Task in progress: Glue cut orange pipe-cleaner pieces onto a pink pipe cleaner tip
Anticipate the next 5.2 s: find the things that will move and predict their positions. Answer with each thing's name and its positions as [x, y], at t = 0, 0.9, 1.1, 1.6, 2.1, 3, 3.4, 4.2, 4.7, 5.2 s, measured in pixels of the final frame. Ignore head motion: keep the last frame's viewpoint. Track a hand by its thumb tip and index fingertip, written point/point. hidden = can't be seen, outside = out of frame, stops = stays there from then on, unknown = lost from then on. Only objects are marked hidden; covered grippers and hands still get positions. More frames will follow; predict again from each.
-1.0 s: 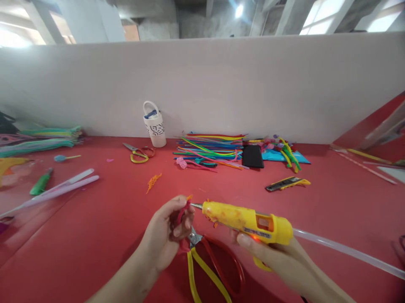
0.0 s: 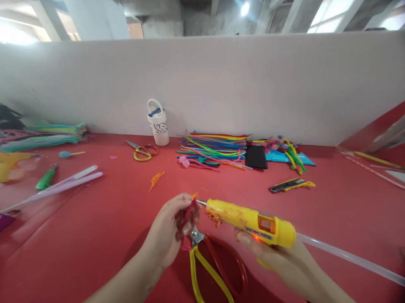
yellow hot glue gun: [251, 223] [248, 222] [248, 222] [248, 222] [245, 206] [243, 194] stops
pink pipe cleaner with orange tip: [188, 214] [187, 215] [187, 215] [187, 215] [187, 214] [194, 220] [194, 221] [203, 237] [205, 237] [207, 234]
left hand: [191, 203]/[197, 210] [193, 201]/[190, 211] [192, 200]/[190, 210] [193, 200]/[190, 211] [192, 200]/[192, 209] [201, 203]/[207, 213] [202, 204]/[209, 212] [214, 214]/[217, 229] [217, 217]/[219, 227] [214, 218]/[216, 225]

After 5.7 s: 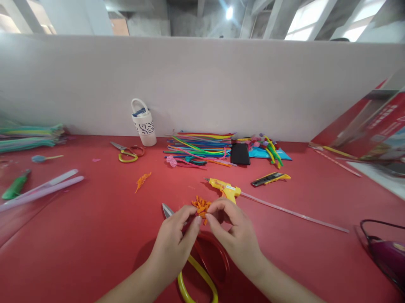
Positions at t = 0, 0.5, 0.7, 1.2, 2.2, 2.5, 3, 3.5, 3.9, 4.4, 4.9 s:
pink pipe cleaner with orange tip: [189, 224] [191, 225] [191, 225] [189, 222] [191, 224] [191, 224] [193, 226] [191, 223] [191, 223] [190, 223] [177, 217]
short orange pipe-cleaner piece: [203, 215] [204, 215] [203, 215] [204, 214] [204, 216] [203, 216] [203, 218] [203, 216] [203, 216] [204, 215] [183, 200]
left hand: [199, 218]/[202, 223] [201, 219]/[204, 224] [201, 221]/[202, 225] [196, 217]/[199, 221] [196, 222]/[199, 225] [196, 221]/[198, 225] [197, 223]/[201, 223] [196, 220]/[199, 224] [196, 220]/[198, 224] [196, 221]/[199, 227] [180, 204]/[184, 214]
right hand: [209, 215]/[209, 218] [210, 215]/[210, 221] [210, 214]/[211, 220] [212, 214]/[212, 219] [212, 216]/[211, 223] [212, 217]/[209, 214] [210, 215]/[209, 223] [215, 216]/[213, 215] [212, 218]/[211, 222] [215, 218]/[213, 223] [225, 197]/[238, 209]

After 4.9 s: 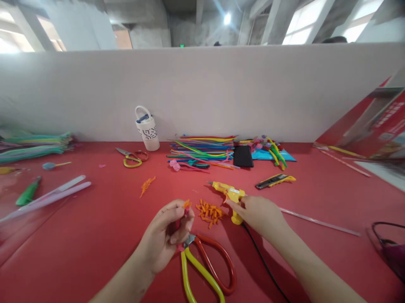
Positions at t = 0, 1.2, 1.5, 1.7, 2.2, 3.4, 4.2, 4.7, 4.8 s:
yellow hot glue gun: [231, 194] [229, 209] [227, 211] [227, 210] [227, 210] hidden [234, 190] stops
pink pipe cleaner with orange tip: [182, 221] [177, 216] [177, 216] [176, 216] [176, 216] [175, 217] [179, 218] [185, 228] [188, 229]
left hand: [185, 208]/[189, 218] [181, 199]/[185, 208] [181, 200]/[184, 208] [181, 199]/[184, 207] [181, 200]/[184, 208] [181, 200]/[187, 208] [183, 201]/[189, 210] [194, 211]/[199, 223] [196, 215]/[202, 227]
right hand: [229, 201]/[243, 212] [219, 219]/[222, 231] [217, 221]/[226, 235] [217, 221]/[229, 238] [217, 220]/[231, 236] unknown

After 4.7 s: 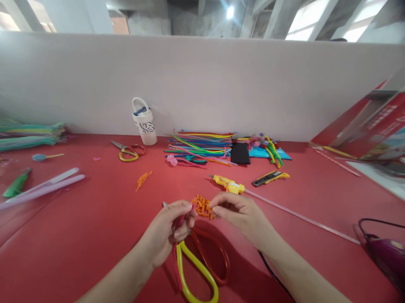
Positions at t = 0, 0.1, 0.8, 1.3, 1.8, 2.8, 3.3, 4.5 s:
pink pipe cleaner with orange tip: [182, 221] [185, 223] [191, 230] [189, 229] [189, 228] [193, 230] [195, 228] [191, 233]
short orange pipe-cleaner piece: [209, 208] [206, 209] [206, 216] [205, 216] [205, 217] [204, 216] [205, 216] hidden
left hand: [191, 206]/[195, 217] [193, 209]/[198, 221] [200, 221]/[204, 232] [200, 221]/[205, 231] [200, 219]/[203, 229] [200, 218]/[201, 227] [202, 217]/[202, 224] [196, 220]/[198, 228]
right hand: [214, 210]/[210, 209] [214, 211]/[210, 210] [212, 214]/[212, 219] [212, 216]/[211, 220] [210, 217]/[210, 216] [213, 222]/[208, 208] [215, 221]/[211, 209] [211, 219]/[206, 214]

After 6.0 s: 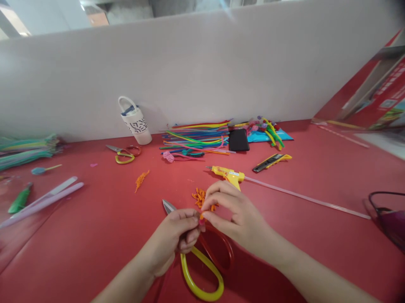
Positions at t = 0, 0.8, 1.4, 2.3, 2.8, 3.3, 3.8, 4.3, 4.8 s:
pink pipe cleaner with orange tip: [195, 227] [186, 220] [191, 221] [190, 220] [189, 222] [189, 225] [189, 224] [190, 227] [195, 226]
left hand: [202, 219]/[200, 230] [199, 217]/[200, 219] [193, 221]/[198, 219] [196, 220]/[199, 219] [196, 220]/[198, 222] [196, 221]/[197, 224] [195, 221]/[198, 223] [192, 223]/[200, 224] [197, 221]/[203, 225]
right hand: [208, 210]/[205, 214] [213, 208]/[208, 208] [210, 214]/[209, 215] [206, 211]/[209, 215] [211, 212]/[208, 214] [210, 216]/[210, 222] [213, 214]/[210, 216] [209, 226]/[204, 220] [215, 226]/[209, 228]

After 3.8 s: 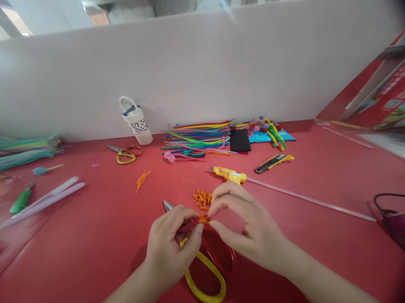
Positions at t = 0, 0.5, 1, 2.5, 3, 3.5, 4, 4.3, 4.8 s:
pink pipe cleaner with orange tip: [191, 226] [192, 229] [197, 228] [190, 237] [185, 221] [186, 223] [191, 223] [195, 218] [192, 220]
left hand: [197, 222]/[200, 224] [194, 225]/[202, 226] [199, 223]/[205, 227] [191, 223]/[199, 242] [189, 205]/[193, 223] [196, 218]/[201, 226] [200, 220]/[202, 230] [198, 219]/[199, 230] [197, 219]/[199, 224]
right hand: [216, 216]/[212, 218] [212, 228]/[206, 222] [217, 228]/[212, 230] [205, 225]/[200, 223] [200, 210]/[199, 214] [212, 218]/[206, 214] [213, 217]/[208, 215] stops

